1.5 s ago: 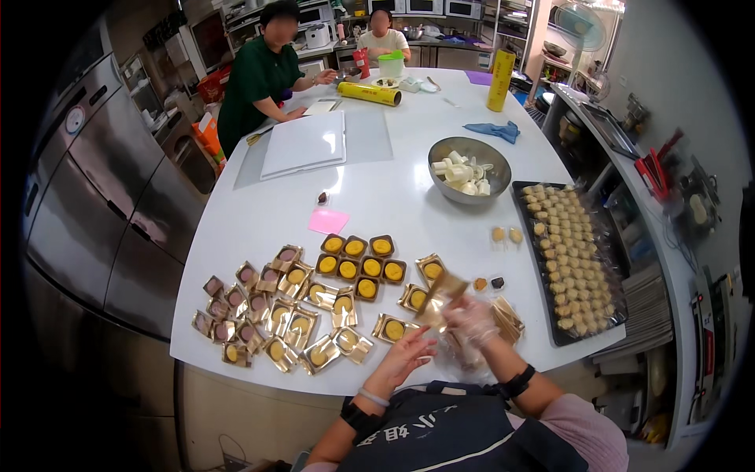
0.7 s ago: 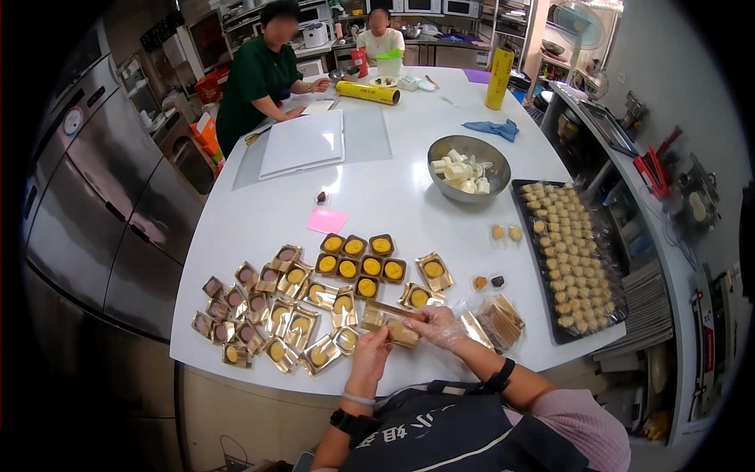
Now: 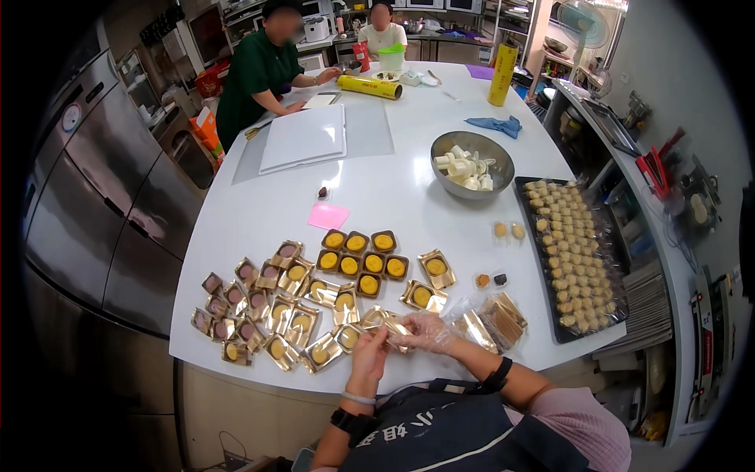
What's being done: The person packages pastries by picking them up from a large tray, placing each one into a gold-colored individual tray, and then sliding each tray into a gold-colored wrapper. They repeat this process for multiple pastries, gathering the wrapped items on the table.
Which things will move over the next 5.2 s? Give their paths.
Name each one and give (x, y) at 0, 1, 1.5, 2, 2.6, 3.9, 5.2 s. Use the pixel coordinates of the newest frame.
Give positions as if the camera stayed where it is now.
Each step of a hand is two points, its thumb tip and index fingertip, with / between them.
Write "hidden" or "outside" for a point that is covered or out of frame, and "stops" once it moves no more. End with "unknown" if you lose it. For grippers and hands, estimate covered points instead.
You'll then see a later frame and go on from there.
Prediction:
gold foil wrapper: (389, 328) (382, 329) (341, 331) (336, 326) (344, 316) (348, 311) (386, 305)
yellow pastry in gold tray: (396, 267) (396, 267) (396, 267) (395, 270) (378, 312) (380, 318) (384, 302)
left hand: (380, 328)/(383, 330) (369, 330)/(375, 328) (333, 334)/(338, 332) (326, 332)/(331, 331) (334, 320)/(340, 319) (346, 314)/(352, 313) (392, 318)/(403, 320)
right hand: (396, 339)/(398, 331) (387, 327)/(386, 321) (404, 264)/(408, 263) (406, 262)/(410, 262) (392, 306)/(393, 307) (392, 312)/(392, 314) (407, 309)/(409, 309)

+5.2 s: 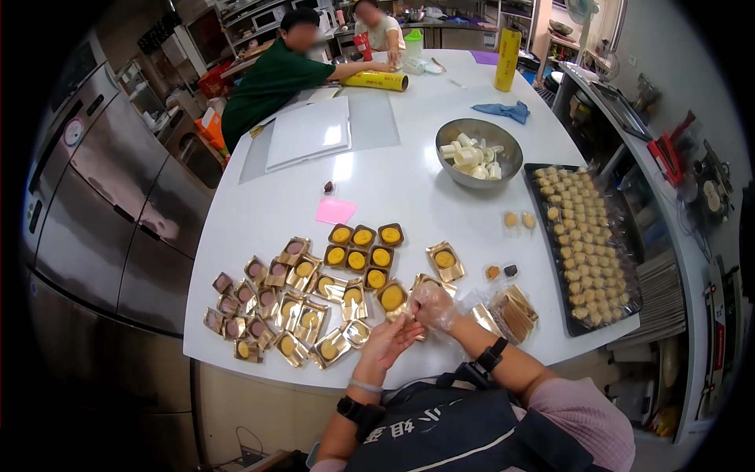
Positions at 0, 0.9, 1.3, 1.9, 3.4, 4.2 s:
gold foil wrapper: (394, 301) (419, 258) stops
yellow pastry in gold tray: (392, 299) (419, 256) stops
gold foil wrapper: hidden hidden hidden (517, 312) (341, 329) (333, 317)
yellow pastry in gold tray: (376, 278) (376, 278) (376, 278) (376, 278) (376, 278) (372, 303)
left hand: (399, 315)/(412, 317) (395, 326)/(404, 326) (393, 327)/(403, 326) (399, 327)/(409, 327) (344, 329)/(348, 326) (329, 317)/(334, 317)
right hand: (415, 305)/(417, 305) (527, 293)/(531, 288) (520, 295)/(523, 294) (523, 306)/(529, 306) (380, 291)/(386, 297) (387, 297)/(386, 297)

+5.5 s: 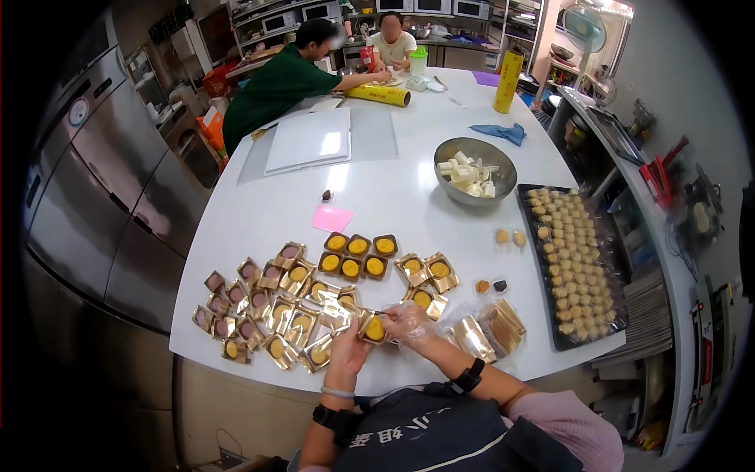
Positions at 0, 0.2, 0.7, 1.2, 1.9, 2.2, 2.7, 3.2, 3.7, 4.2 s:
gold foil wrapper: (352, 316) (355, 318) (359, 319) (375, 320) (383, 295) stops
yellow pastry in gold tray: (375, 328) (372, 329) (369, 326) (375, 319) (381, 295) stops
gold foil wrapper: hidden hidden hidden hidden hidden (505, 322) (518, 308) (388, 301) (335, 322) (329, 318)
left hand: (353, 318)/(365, 315) (352, 316)/(365, 313) (357, 318)/(372, 316) (386, 327)/(389, 339) (389, 300)/(391, 309) (394, 308)/(400, 317) (390, 331)/(398, 341) (380, 312)/(386, 310) (335, 325)/(338, 322) (327, 322)/(330, 320)
right hand: (383, 318)/(383, 321) (383, 318)/(383, 319) (383, 328)/(379, 311) (392, 325)/(393, 316) (509, 315)/(514, 316) (508, 319)/(516, 318) (524, 306)/(529, 310) (395, 309)/(399, 310) (369, 281)/(377, 289) (386, 267)/(391, 269)

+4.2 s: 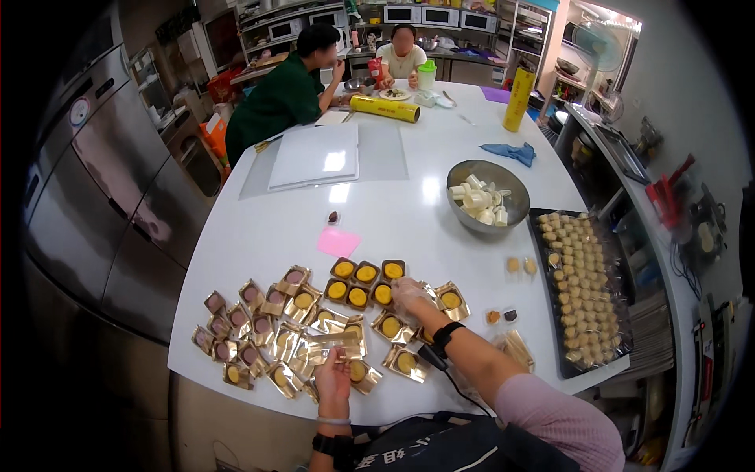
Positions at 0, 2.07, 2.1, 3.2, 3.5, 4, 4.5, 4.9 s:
gold foil wrapper: (334, 346) (345, 337) (345, 337) (345, 334) (344, 337) (348, 339) (353, 339) (362, 340)
yellow pastry in gold tray: (383, 294) (383, 337) (383, 339) (380, 343) (382, 346) (386, 338) (382, 348) (384, 352)
left hand: (332, 350)/(335, 348) (342, 340)/(348, 340) (342, 340)/(348, 341) (347, 338)/(361, 333) (345, 343)/(350, 336) (343, 339)/(349, 335) (348, 339)/(361, 334) (354, 339)/(370, 333)
right hand: (393, 292)/(397, 294) (399, 333)/(400, 327) (398, 336)/(398, 331) (392, 341)/(389, 336) (394, 344)/(390, 339) (401, 333)/(398, 330) (396, 346)/(395, 339) (397, 348)/(394, 342)

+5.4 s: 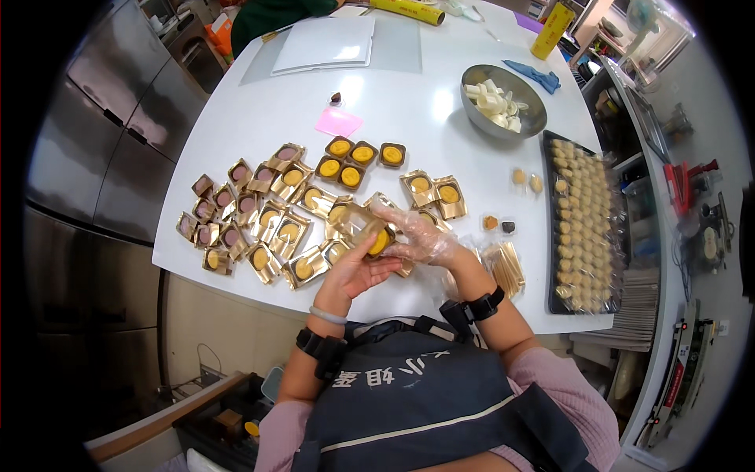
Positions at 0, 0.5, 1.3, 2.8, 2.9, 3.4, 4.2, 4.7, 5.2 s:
gold foil wrapper: (363, 228) (387, 233) (388, 220) (394, 189) stops
yellow pastry in gold tray: (377, 241) (396, 241) (385, 219) (394, 186) stops
gold foil wrapper: hidden hidden hidden (506, 219) (454, 210) (345, 215) (326, 201) (324, 202) (329, 207)
yellow pastry in gold tray: (393, 155) (393, 155) (393, 155) (393, 155) (393, 155) (393, 155) (386, 161) (373, 193) (370, 222)
left hand: (368, 231)/(387, 241) (393, 237)/(406, 259) (376, 240)/(386, 218) (417, 260)/(421, 256) (426, 255)/(431, 249) (354, 227)/(359, 221) (321, 211)/(327, 210) (318, 206)/(324, 205) (331, 208)/(338, 206)
right hand: (388, 248)/(381, 208) (401, 256)/(387, 221) (395, 232)/(401, 213) (511, 230)/(509, 232) (470, 223)/(467, 225) (370, 225)/(375, 225) (399, 157)/(399, 158) (394, 191)/(393, 193) (387, 222)/(387, 219)

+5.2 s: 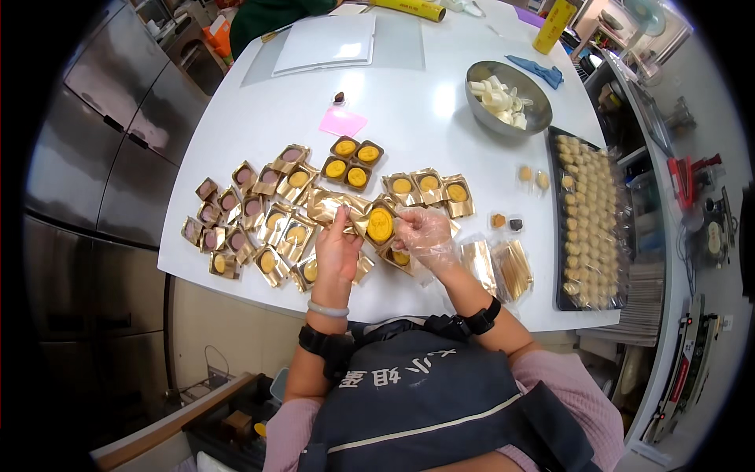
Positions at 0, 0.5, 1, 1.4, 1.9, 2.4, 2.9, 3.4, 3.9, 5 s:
gold foil wrapper: (337, 210) (347, 211) (368, 217) (392, 222) (451, 163) stops
yellow pastry in gold tray: (380, 224) (383, 230) (390, 228) (390, 221) (452, 159) stops
gold foil wrapper: hidden hidden hidden hidden hidden hidden hidden (511, 263) (534, 245) (319, 225)
left hand: (339, 210)/(345, 207) (350, 212)/(363, 209) (372, 220)/(386, 219) (408, 236)/(419, 247) (407, 234)/(423, 244) (410, 245)/(420, 249) (413, 253)/(422, 256) (411, 254)/(421, 258) (415, 255)/(425, 258) (314, 234)/(320, 228)
right hand: (396, 223)/(395, 220) (404, 229)/(402, 231) (407, 245)/(402, 207) (413, 230)/(416, 218) (457, 170)/(458, 168) (520, 244)/(526, 243) (519, 249)/(521, 252) (517, 250)/(521, 252) (544, 236)/(546, 236) (376, 183)/(375, 179)

